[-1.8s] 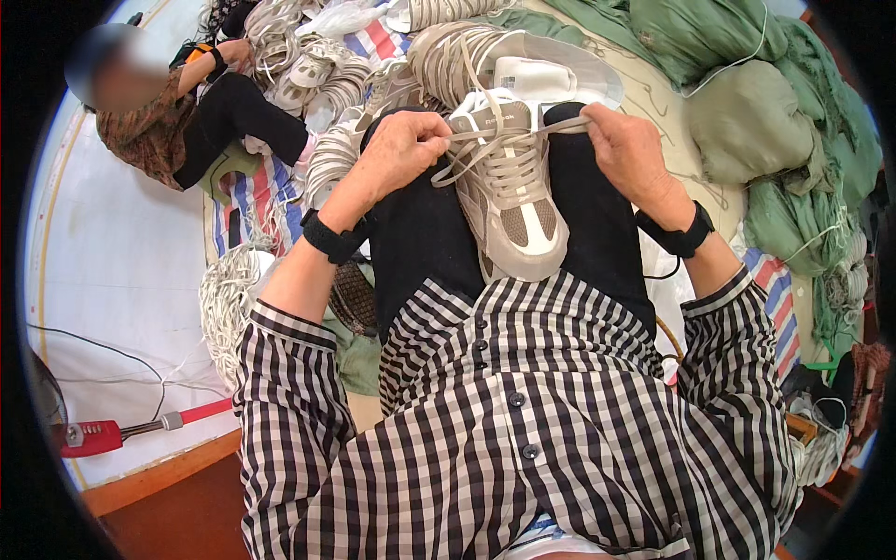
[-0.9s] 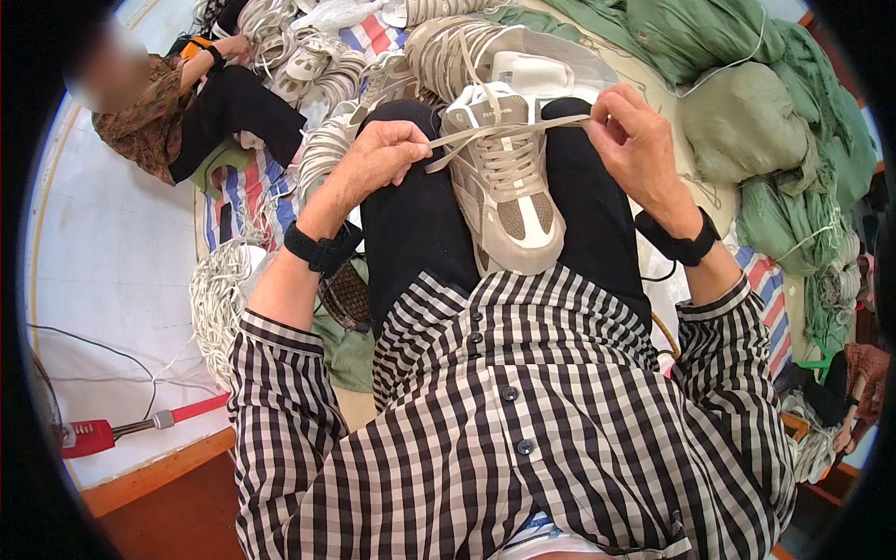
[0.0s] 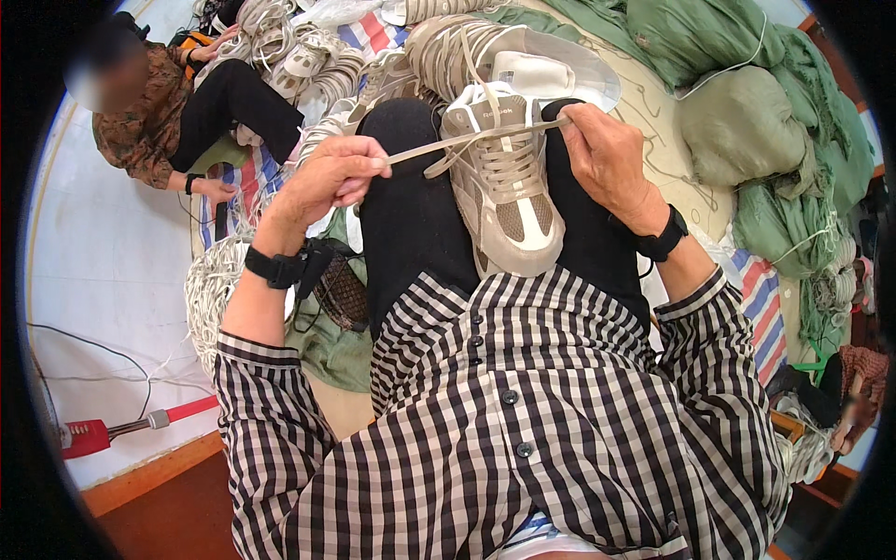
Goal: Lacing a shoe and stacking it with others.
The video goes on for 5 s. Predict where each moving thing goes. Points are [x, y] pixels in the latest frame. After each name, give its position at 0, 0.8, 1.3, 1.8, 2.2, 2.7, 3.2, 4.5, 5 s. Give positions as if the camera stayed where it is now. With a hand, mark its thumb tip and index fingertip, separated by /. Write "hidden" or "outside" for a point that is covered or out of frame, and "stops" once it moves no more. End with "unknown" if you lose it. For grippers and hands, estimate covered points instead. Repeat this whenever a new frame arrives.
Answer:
left hand: [382, 157]/[382, 172] [284, 184]/[284, 191] [464, 157]/[459, 142] [467, 127]/[473, 114] [469, 146]/[481, 133] [424, 132]/[428, 123] [311, 158]/[305, 159] [284, 193]/[288, 191] [454, 124]/[457, 123]
right hand: [569, 125]/[566, 115] [541, 134]/[550, 134] [512, 117]/[493, 104] [541, 112]/[551, 105] [631, 98]/[636, 96] [634, 113]/[634, 102] [695, 112]/[693, 108] [578, 110]/[571, 109] [550, 122]/[547, 124]

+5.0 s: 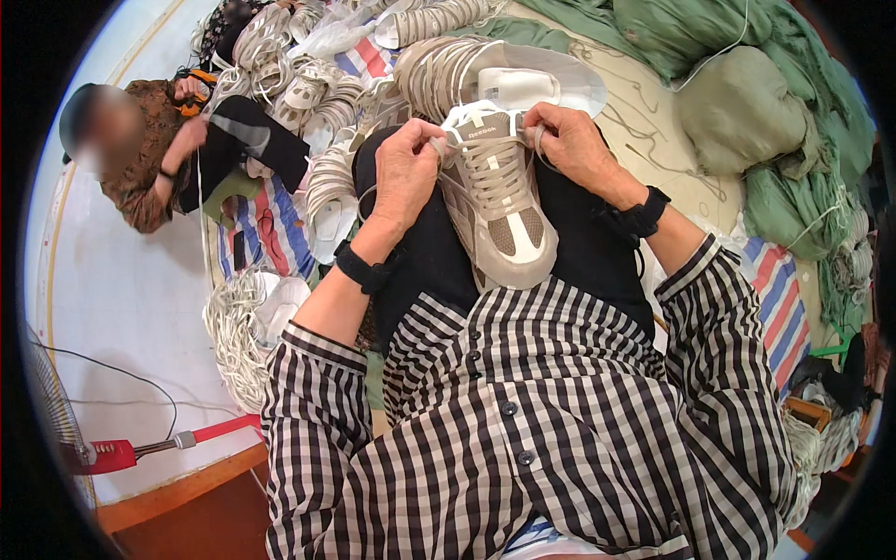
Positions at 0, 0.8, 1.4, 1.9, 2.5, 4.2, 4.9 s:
laced beige sneaker upper: [500, 196] [501, 195] [501, 199] [500, 195] [501, 197] [472, 220] [505, 234]
beige shoelace: [493, 157] [495, 157] [494, 158] [496, 156] [496, 157] [458, 188] [469, 176]
left hand: [440, 140]/[442, 139] [445, 145]/[447, 144] [438, 148]/[445, 140] [445, 146]/[451, 134] [453, 145]/[462, 130] [429, 165]/[422, 163] [488, 203]/[489, 195]
right hand: [534, 127]/[531, 129] [534, 122]/[528, 121] [533, 125]/[529, 120] [530, 123]/[530, 120] [530, 124]/[518, 114] [474, 150]/[469, 142] [449, 145]/[448, 138]

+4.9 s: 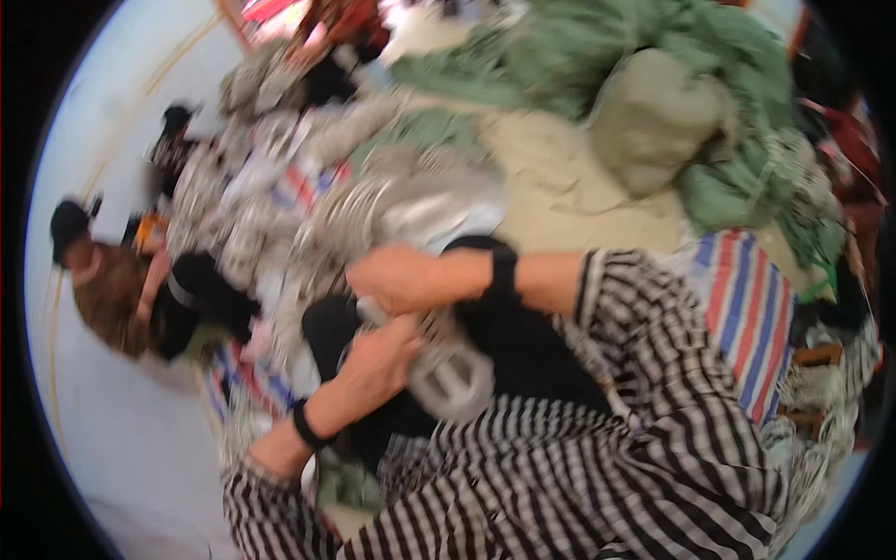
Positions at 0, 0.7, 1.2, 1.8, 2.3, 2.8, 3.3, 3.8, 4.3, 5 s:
laced beige sneaker upper: [440, 367] [418, 350] [425, 341] [424, 338] [424, 340] [425, 348] [431, 343] stops
beige shoelace: [399, 319] [402, 311] [407, 299] [407, 296] [403, 300] stops
left hand: [414, 349]/[413, 343] [314, 285]/[314, 276] [353, 302]/[355, 283] [325, 318]/[324, 320] [270, 366]/[274, 364] [375, 319]/[376, 294] [366, 296]/[370, 287] [354, 306]/[360, 283] [376, 306]/[383, 291] [358, 291]/[362, 282]
right hand: [373, 300]/[370, 293] [456, 270]/[447, 267] [464, 253]/[457, 245] [451, 235]/[447, 234] [428, 270]/[435, 267] [411, 255]/[395, 251] [400, 272]/[390, 271] [416, 258]/[412, 254] [463, 198]/[465, 187] [443, 277]/[426, 267]

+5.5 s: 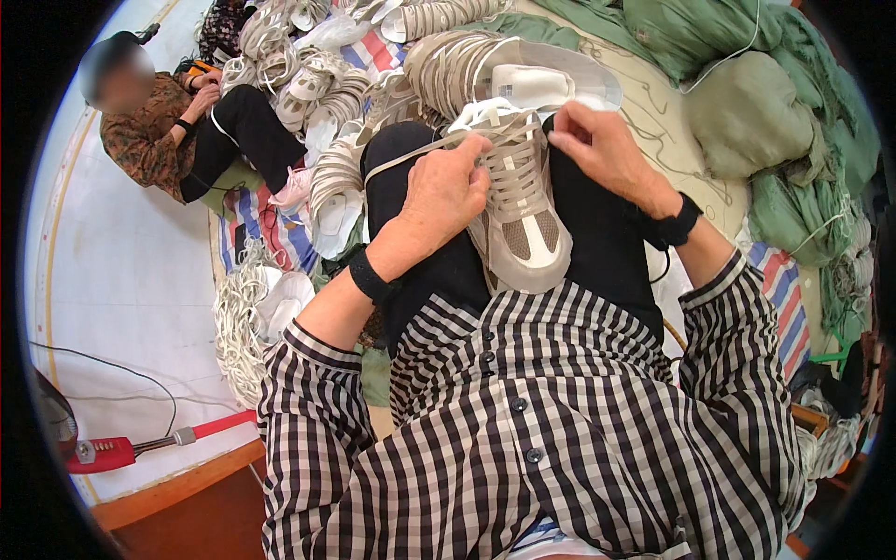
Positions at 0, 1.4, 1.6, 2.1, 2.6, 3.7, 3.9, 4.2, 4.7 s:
beige shoelace: [511, 154] [513, 157] [512, 154] [506, 153] [506, 166] [502, 155] [503, 151] [506, 152] [498, 171]
left hand: [476, 169]/[483, 148] [483, 170]/[477, 164] [480, 170]/[477, 166] [462, 139]/[466, 130] [480, 150]/[478, 142] [445, 178]/[450, 170] [444, 168]/[446, 154] [441, 136]/[446, 122] [495, 78]/[484, 44]
right hand: [558, 136]/[562, 130] [543, 165]/[548, 154] [545, 165]/[549, 154] [560, 120]/[556, 117] [530, 140]/[529, 134] [565, 157]/[563, 152] [561, 154]/[561, 147] [568, 197]/[564, 185] [543, 294]/[518, 279]

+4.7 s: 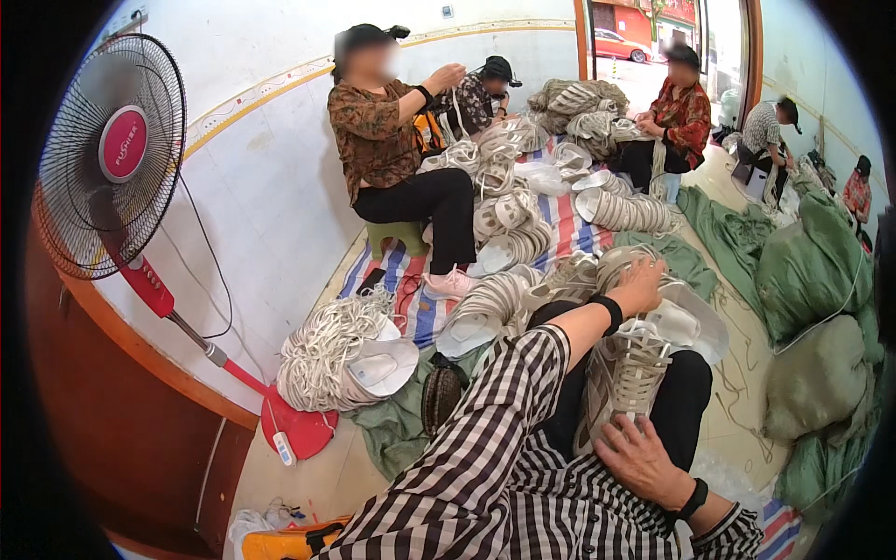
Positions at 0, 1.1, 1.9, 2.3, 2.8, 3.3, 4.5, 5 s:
bundle of nested beige sneaker uppers: [647, 287] [660, 292] [639, 304] [650, 292] [650, 304] [641, 304] [661, 290] [646, 288]
unlaced beige sneaker upper: hidden [689, 344] [673, 376] [668, 393] [660, 389] [673, 388] [620, 391] [608, 397]
left hand: [653, 297]/[658, 266] [617, 286]/[632, 269] [618, 295]/[638, 278] [650, 342]/[680, 313] [594, 533]/[643, 544] [685, 456]/[706, 441] [625, 325]/[622, 322] [617, 345]/[609, 348]
right hand: [612, 460]/[603, 442] [726, 362]/[720, 344] [676, 318]/[676, 315] [674, 326]/[675, 325] [674, 327]/[675, 326] [678, 327]/[677, 325] [674, 331]/[676, 329] [682, 307]/[688, 310]

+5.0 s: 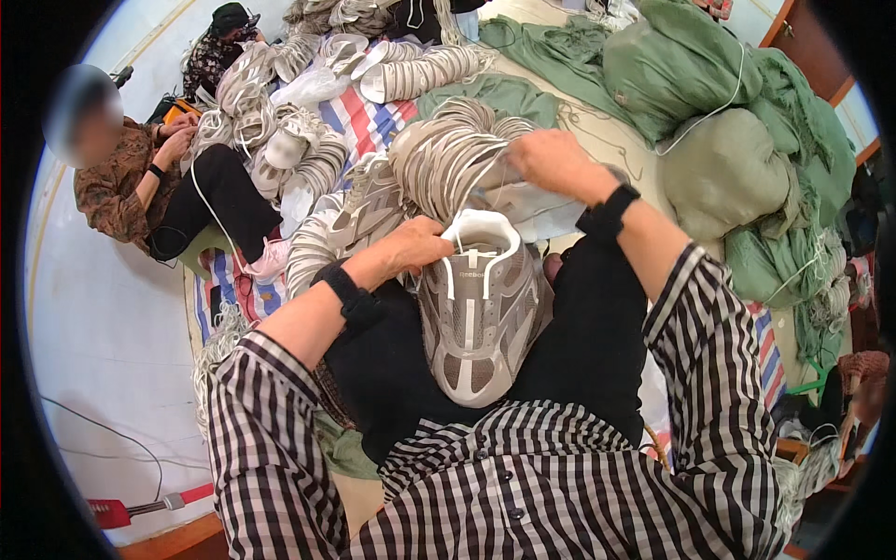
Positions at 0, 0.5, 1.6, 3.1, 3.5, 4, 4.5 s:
bundle of nested beige sneaker uppers: [455, 165] [451, 172] [459, 176] [474, 186] [480, 191] [487, 197] [478, 212]
unlaced beige sneaker upper: [479, 311] [486, 313] [498, 327] [486, 314] [433, 294] [433, 293] [460, 351]
left hand: [456, 247]/[450, 251] [469, 250]/[464, 244] [484, 254]/[465, 261] [446, 251]/[441, 246] [403, 242]/[403, 243] [420, 232]/[430, 229] [379, 313]/[399, 298]
right hand: [522, 162]/[533, 160] [503, 175]/[494, 158] [466, 221]/[477, 210] [544, 246]/[548, 244] [515, 292]/[513, 291] [512, 254]/[490, 268] [524, 289]/[511, 297]

